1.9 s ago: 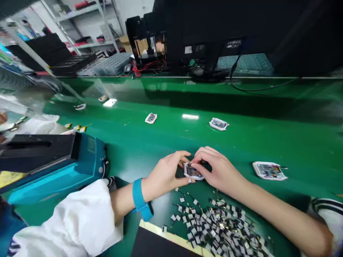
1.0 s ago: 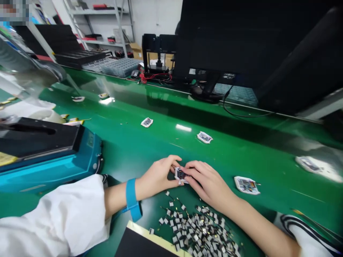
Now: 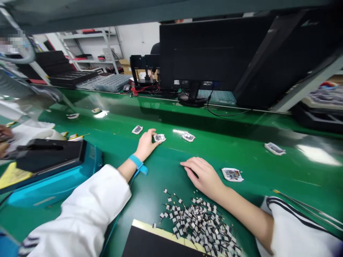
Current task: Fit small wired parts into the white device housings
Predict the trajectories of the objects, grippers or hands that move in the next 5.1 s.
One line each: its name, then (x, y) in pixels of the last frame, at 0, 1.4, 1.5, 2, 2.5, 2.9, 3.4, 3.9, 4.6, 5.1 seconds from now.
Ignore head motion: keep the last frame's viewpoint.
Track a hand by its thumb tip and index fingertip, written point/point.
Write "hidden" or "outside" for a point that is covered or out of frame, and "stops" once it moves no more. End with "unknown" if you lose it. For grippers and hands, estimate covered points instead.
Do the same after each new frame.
white device housing: (159, 138) (152, 134) stops
white device housing: (138, 130) (167, 173) (168, 174) (171, 182) (169, 181) stops
left hand: (161, 143)/(157, 133) (163, 190)/(171, 188) (162, 184)/(170, 180) (162, 182)/(167, 181) (165, 183)/(168, 180) (164, 184)/(169, 180) (166, 181)/(170, 178) stops
right hand: (185, 168)/(180, 165) (174, 174)/(167, 172) (174, 175)/(167, 174) (175, 175)/(174, 178) (173, 186)/(172, 176) (173, 184)/(174, 169) (172, 183)/(169, 172) stops

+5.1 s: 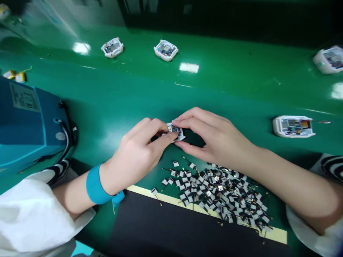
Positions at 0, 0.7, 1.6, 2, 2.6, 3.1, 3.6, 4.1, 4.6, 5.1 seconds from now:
black plastic pressing tool: hidden hidden hidden (206, 121) (192, 131) (183, 138) (186, 135) (185, 134) (203, 118) (200, 124)
left hand: (171, 139)/(177, 136) (170, 139)/(176, 136) (172, 142)/(177, 136) (169, 142)/(175, 137) (169, 140)/(171, 138) (166, 139)/(165, 142) (167, 140)/(169, 139) (170, 141)/(171, 138) (173, 141)/(177, 137) (173, 141)/(177, 137)
right hand: (179, 143)/(174, 128) (180, 142)/(175, 129) (192, 131)/(181, 124) (195, 127)/(200, 122) (189, 137)/(184, 132) (179, 143)/(179, 145) (180, 136)/(195, 148) (178, 138)/(201, 145) (198, 113)/(212, 119) (195, 129)/(210, 128)

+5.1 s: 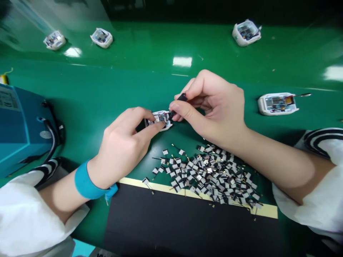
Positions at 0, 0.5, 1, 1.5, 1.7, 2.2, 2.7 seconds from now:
right hand: (170, 108)/(190, 109) (165, 107)/(180, 108) (163, 110)/(182, 108) (162, 115)/(183, 107) (160, 116)/(183, 107) (160, 117)/(183, 108) (166, 113)/(186, 113)

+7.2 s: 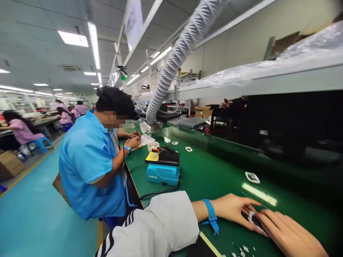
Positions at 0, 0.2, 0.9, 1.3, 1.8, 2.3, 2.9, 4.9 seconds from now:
white device housing: (257, 222) (264, 217) (273, 203) (288, 201) (281, 204) (276, 204) (274, 205) (215, 150)
left hand: (261, 237)/(262, 205) (267, 241)/(267, 211) (270, 237)/(266, 206) (273, 234)/(268, 204) (270, 234)/(265, 208) (269, 234)/(264, 208) (270, 237)/(266, 208) unknown
right hand: (271, 226)/(259, 221) (265, 222)/(261, 218) (269, 216)/(262, 216) (267, 212)/(268, 214) (266, 218)/(266, 222) (273, 221)/(260, 216) (263, 213)/(265, 219) (283, 226)/(264, 220)

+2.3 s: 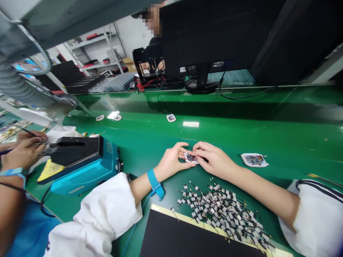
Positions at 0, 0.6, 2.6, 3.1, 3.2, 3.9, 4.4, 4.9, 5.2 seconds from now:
white device housing: (191, 158) (190, 161) (131, 118) stops
white device housing: (117, 118) (117, 118) (117, 118) (104, 116) (106, 116) (138, 75) hidden (195, 153) (198, 152)
white device housing: (171, 118) (171, 118) (171, 118) (171, 118) (171, 118) (171, 118) (171, 118) (171, 118) (152, 114)
right hand: (195, 154)/(188, 155) (189, 154)/(191, 156) (201, 154)/(191, 156) (201, 155)/(191, 157) (201, 155)/(191, 157) (198, 155)/(191, 157) (198, 155)/(191, 157) (214, 143)/(209, 140) (194, 157)/(191, 146)

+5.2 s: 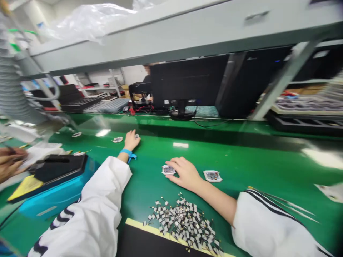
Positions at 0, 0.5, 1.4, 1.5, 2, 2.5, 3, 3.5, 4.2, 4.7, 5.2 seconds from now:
white device housing: (169, 170) (184, 175) (165, 176) (164, 175) (167, 178) (167, 177) (167, 176) (169, 176) (170, 177) stops
white device housing: (137, 136) (152, 148) (198, 174) stops
small square wired part: hidden hidden hidden hidden (159, 205) (157, 193) (168, 177) (169, 178) stops
left hand: (143, 135)/(141, 131) (156, 150)/(153, 140) (158, 203)/(163, 207) (156, 204)/(161, 206) (156, 205)/(164, 206) (156, 196)/(161, 193) (165, 179)/(169, 178) (167, 182)/(170, 179) stops
right hand: (167, 175)/(166, 165) (183, 178)/(182, 169) (171, 184)/(167, 178) (170, 184)/(167, 178) (174, 176)/(169, 176) (174, 174)/(170, 176) (167, 186)/(167, 176) (168, 186)/(166, 175) (168, 186)/(168, 176) stops

